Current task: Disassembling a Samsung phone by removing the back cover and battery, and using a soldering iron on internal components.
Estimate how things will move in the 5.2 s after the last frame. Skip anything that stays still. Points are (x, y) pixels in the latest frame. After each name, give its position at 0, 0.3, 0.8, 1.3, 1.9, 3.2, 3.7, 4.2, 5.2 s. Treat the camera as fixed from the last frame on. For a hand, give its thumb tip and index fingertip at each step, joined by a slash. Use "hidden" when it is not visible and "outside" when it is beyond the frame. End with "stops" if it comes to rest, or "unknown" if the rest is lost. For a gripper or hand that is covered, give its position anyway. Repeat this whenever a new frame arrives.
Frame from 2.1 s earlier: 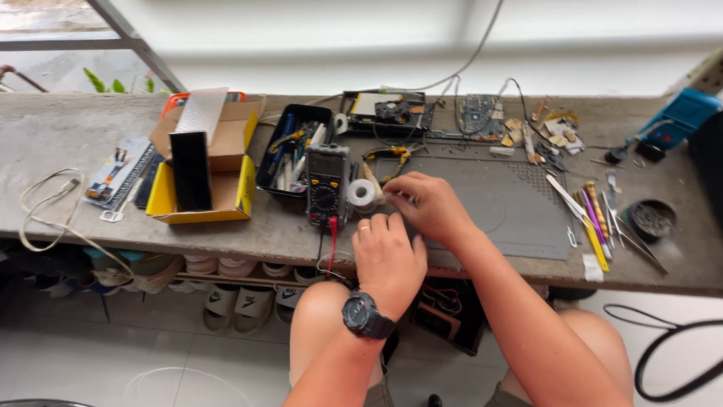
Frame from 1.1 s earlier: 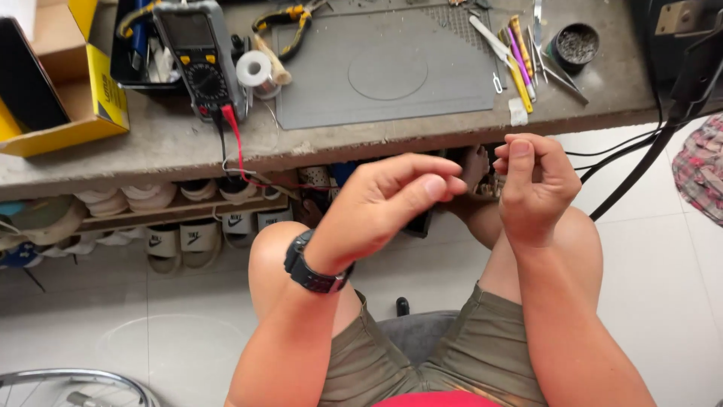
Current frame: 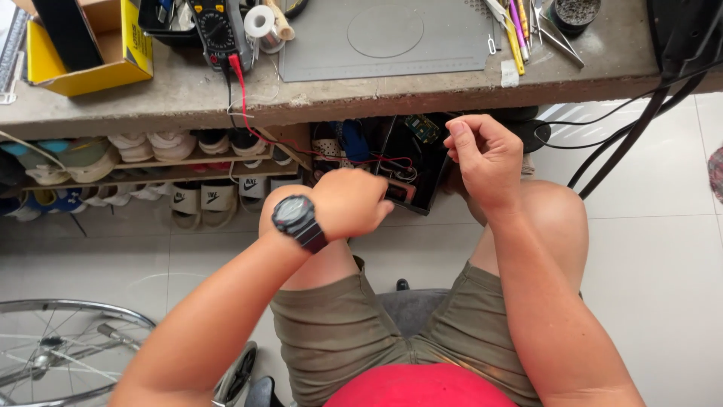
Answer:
left hand: (388, 205)/(370, 208) (447, 149)/(434, 147) (424, 139)/(418, 135) (352, 155)/(353, 163) (340, 135)/(346, 132) (380, 170)/(390, 162) (378, 168)/(388, 160) (363, 169)/(370, 161) (346, 160)/(353, 148)
right hand: (459, 122)/(448, 124) (451, 121)/(445, 118) (439, 146)/(441, 147) (380, 169)/(386, 161) (358, 169)/(358, 174) (399, 200)/(402, 195) (397, 229)/(401, 214) (403, 251)/(407, 245) (407, 200)/(420, 201)

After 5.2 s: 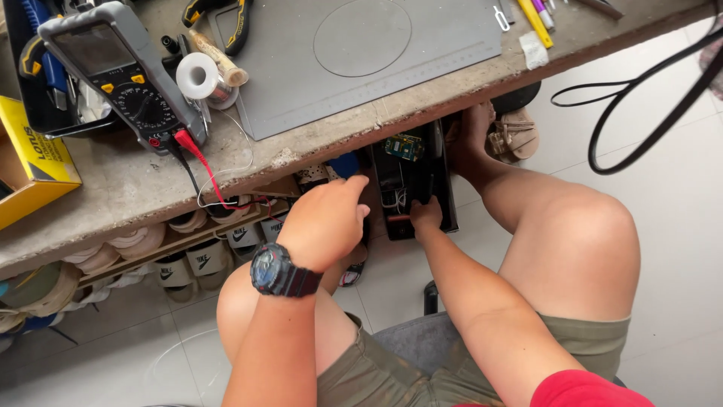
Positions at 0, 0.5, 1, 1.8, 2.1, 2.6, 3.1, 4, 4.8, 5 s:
gray Samsung phone: hidden hidden hidden hidden hidden (396, 182) (472, 235) (441, 215) (452, 209) (464, 210)
gray phone back cover: hidden hidden hidden hidden hidden hidden (472, 235) (441, 215) (455, 208) hidden
black bin of phone parts: (412, 179) (416, 194) (426, 188) (462, 255) stops
left hand: (360, 206)/(359, 186) (382, 192)/(383, 170) (377, 193)/(377, 171) (376, 217)/(373, 194) (367, 213)/(363, 194) (375, 201)/(370, 180) (506, 272)/(489, 189) (378, 169)/(498, 171) (432, 165)/(471, 162) (450, 175)/(467, 162)
right hand: (415, 201)/(427, 195) (426, 199)/(442, 194) (416, 205)/(428, 198) (394, 184)/(405, 173) (393, 168)/(409, 157) (402, 197)/(405, 196) (473, 269)/(486, 268) (530, 205)/(510, 196) (501, 228)/(491, 202) (500, 232)/(491, 201)

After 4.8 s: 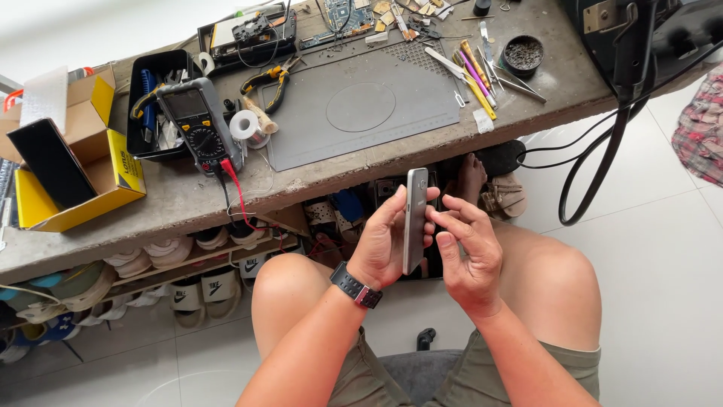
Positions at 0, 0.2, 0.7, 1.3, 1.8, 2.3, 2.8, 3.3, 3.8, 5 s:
gray Samsung phone: (415, 220) (423, 222) (430, 206) (434, 210) (429, 205) (398, 217) (388, 215) (320, 186) (306, 173) (328, 175)
gray phone back cover: (417, 220) hidden hidden hidden hidden (399, 217) (388, 215) (320, 186) (306, 173) (328, 175)
black bin of phone parts: (409, 226) (409, 226) (409, 226) (409, 226) (409, 226) (409, 226) (409, 226) (409, 226) (399, 213) (403, 208)
left hand: (402, 188)/(436, 192) (416, 197)/(433, 192) (418, 204)/(417, 182) (419, 216)/(417, 184) (420, 211)/(419, 181) (383, 178)/(424, 179) (359, 180)/(419, 172) (283, 168)/(341, 134) (270, 158)/(334, 126) (298, 149)/(351, 126)
right hand: (444, 230)/(437, 211) (442, 233)/(437, 210) (459, 214)/(456, 196) (461, 211)/(460, 197) (455, 214)/(458, 196) (475, 206)/(446, 209) (466, 205)/(443, 213) (411, 272)/(415, 275) (420, 273)/(417, 271) (428, 200)/(424, 193)

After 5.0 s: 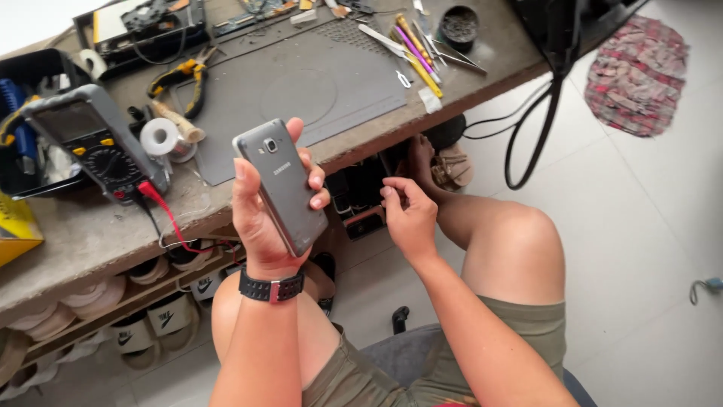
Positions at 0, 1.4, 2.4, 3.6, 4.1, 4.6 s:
gray Samsung phone: (281, 188) (295, 122) (306, 109) (296, 108) (293, 85) (300, 65)
left hand: (240, 165)/(298, 126) (299, 112)/(293, 68) (313, 113)/(292, 58) (316, 129)/(271, 54) (299, 89)/(254, 36) (336, 78)/(253, 30)
right hand: (389, 190)/(384, 183) (313, 77)/(302, 51) (323, 83)/(308, 55) (322, 70)/(289, 59) (316, 95)/(288, 25) (350, 103)/(310, 44)

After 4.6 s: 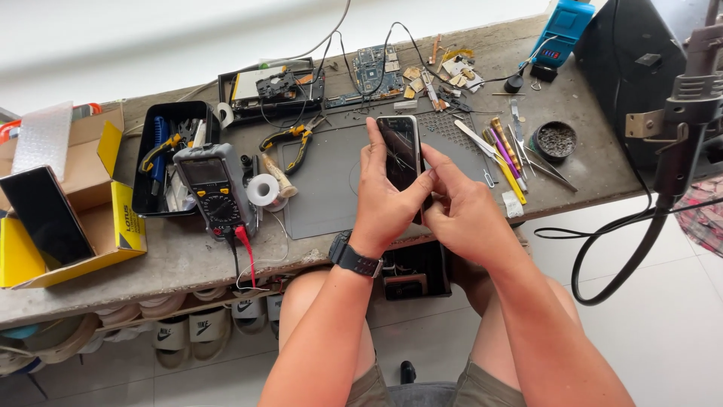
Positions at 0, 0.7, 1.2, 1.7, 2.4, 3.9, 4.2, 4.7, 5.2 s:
gray Samsung phone: (401, 161) (387, 168) (401, 164) (361, 166) (340, 158) (320, 159) (334, 161) stops
gray phone back cover: hidden hidden hidden (358, 165) (331, 158) (354, 162) (400, 137) (420, 140) (434, 135)
Samsung phone battery: hidden hidden hidden hidden hidden (326, 167) (339, 171) (342, 179) (340, 180)
left hand: (430, 177)/(367, 122) (412, 187)/(371, 121) (419, 192)/(380, 122) (330, 159)/(394, 133) (313, 149)/(361, 120) (289, 147)/(315, 126) (293, 149)/(330, 128) (303, 149)/(337, 120) (302, 151)/(343, 122)
right hand: (440, 205)/(416, 148) (407, 172)/(401, 140) (439, 175)/(418, 129) (429, 149)/(427, 133) (390, 173)/(386, 163) (432, 172)/(412, 161) (458, 151)/(450, 146) (465, 150)/(471, 137) (483, 144)/(489, 133)

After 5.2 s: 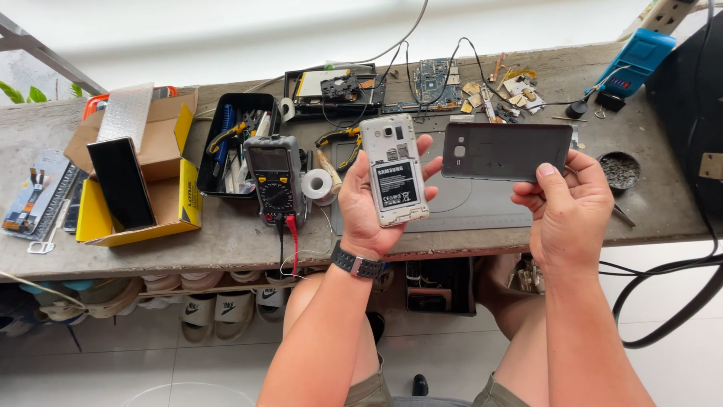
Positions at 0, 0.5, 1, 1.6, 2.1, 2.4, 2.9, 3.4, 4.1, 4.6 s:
gray Samsung phone: (394, 170) (370, 164) (424, 186) (419, 185) (417, 182) (415, 181) (390, 177) (386, 177) (435, 185) (426, 194)
gray phone back cover: (506, 151) (467, 176) (471, 189) (471, 189) (471, 189) (471, 189) (471, 189) (458, 185) (517, 171) (495, 192)
Samsung phone battery: (396, 184) (375, 174) (424, 201) (416, 194) (491, 182) (491, 180) (462, 187) (460, 189) (488, 175) (467, 183)
left hand: (365, 152)/(406, 129) (383, 178)/(378, 129) (404, 166)/(447, 166) (408, 171)/(434, 175) (396, 163)/(434, 155) (395, 161)/(433, 154) (366, 153)/(403, 150) (374, 161)/(379, 147) (440, 196)/(410, 153) (431, 193)/(420, 175)
right hand: (546, 167)/(553, 156) (495, 193)/(512, 169) (441, 209)/(439, 206) (437, 217)/(412, 212) (509, 181)/(498, 167) (506, 178)/(511, 158) (472, 189)/(481, 171) (467, 212)/(471, 179) (485, 201)/(503, 160) (466, 208)/(485, 167)

